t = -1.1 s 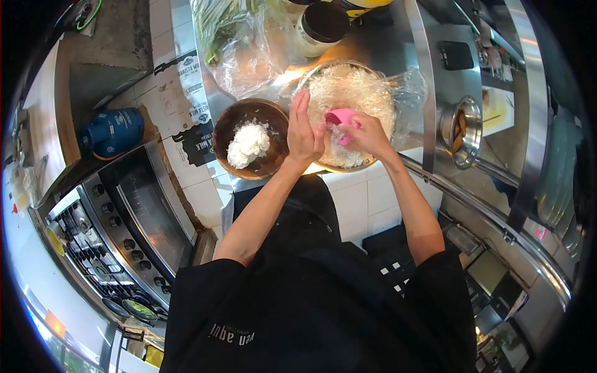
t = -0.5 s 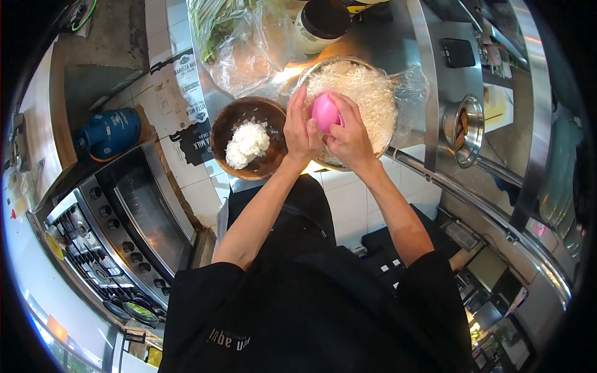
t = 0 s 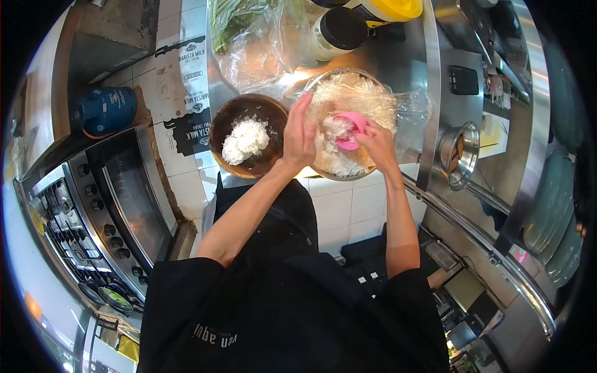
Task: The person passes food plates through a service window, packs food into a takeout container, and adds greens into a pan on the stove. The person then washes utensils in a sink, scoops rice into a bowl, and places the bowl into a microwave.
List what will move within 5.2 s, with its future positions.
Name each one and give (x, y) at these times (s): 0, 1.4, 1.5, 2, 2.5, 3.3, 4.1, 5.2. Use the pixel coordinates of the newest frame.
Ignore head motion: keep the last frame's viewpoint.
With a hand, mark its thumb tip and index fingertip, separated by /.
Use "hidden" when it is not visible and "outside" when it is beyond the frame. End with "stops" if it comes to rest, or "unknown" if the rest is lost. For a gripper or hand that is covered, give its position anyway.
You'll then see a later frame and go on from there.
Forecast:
wooden bowl of rice: (248, 136) (252, 139) (245, 142) (194, 194) (414, 245) (458, 281) (474, 291) (488, 306)
pink measuring cup: (349, 131) (355, 141) (355, 141) (355, 141) (355, 141) hidden hidden hidden
clear cling film sheet: (394, 108) (376, 105) (377, 114) (364, 145) hidden hidden hidden hidden
black microwave door: hidden hidden hidden hidden hidden (488, 313) (499, 300) (502, 292)
left hand: (312, 122)/(307, 96) (224, 160)/(234, 152) (220, 161)/(229, 153) (161, 214)/(166, 189) (398, 257)/(395, 245) (464, 273)/(460, 271) (505, 292)/(498, 297) (506, 288)/(503, 289)
right hand: (354, 139)/(357, 139) (407, 113)/(414, 102) (410, 141)/(409, 142) (352, 250)/(357, 247) (383, 266)/(391, 260) (451, 284)/(446, 282) (472, 293)/(469, 293) (485, 312)/(482, 312)

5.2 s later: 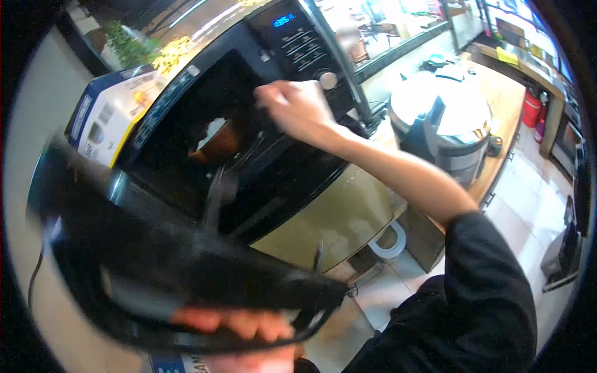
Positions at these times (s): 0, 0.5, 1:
black microwave door: (168, 266) (223, 124) (223, 124)
left hand: (200, 348)/(215, 318) (276, 88)/(280, 91) (295, 293)/(297, 291)
right hand: (264, 89)/(270, 101) (341, 90)/(350, 75) (327, 94)/(328, 78)

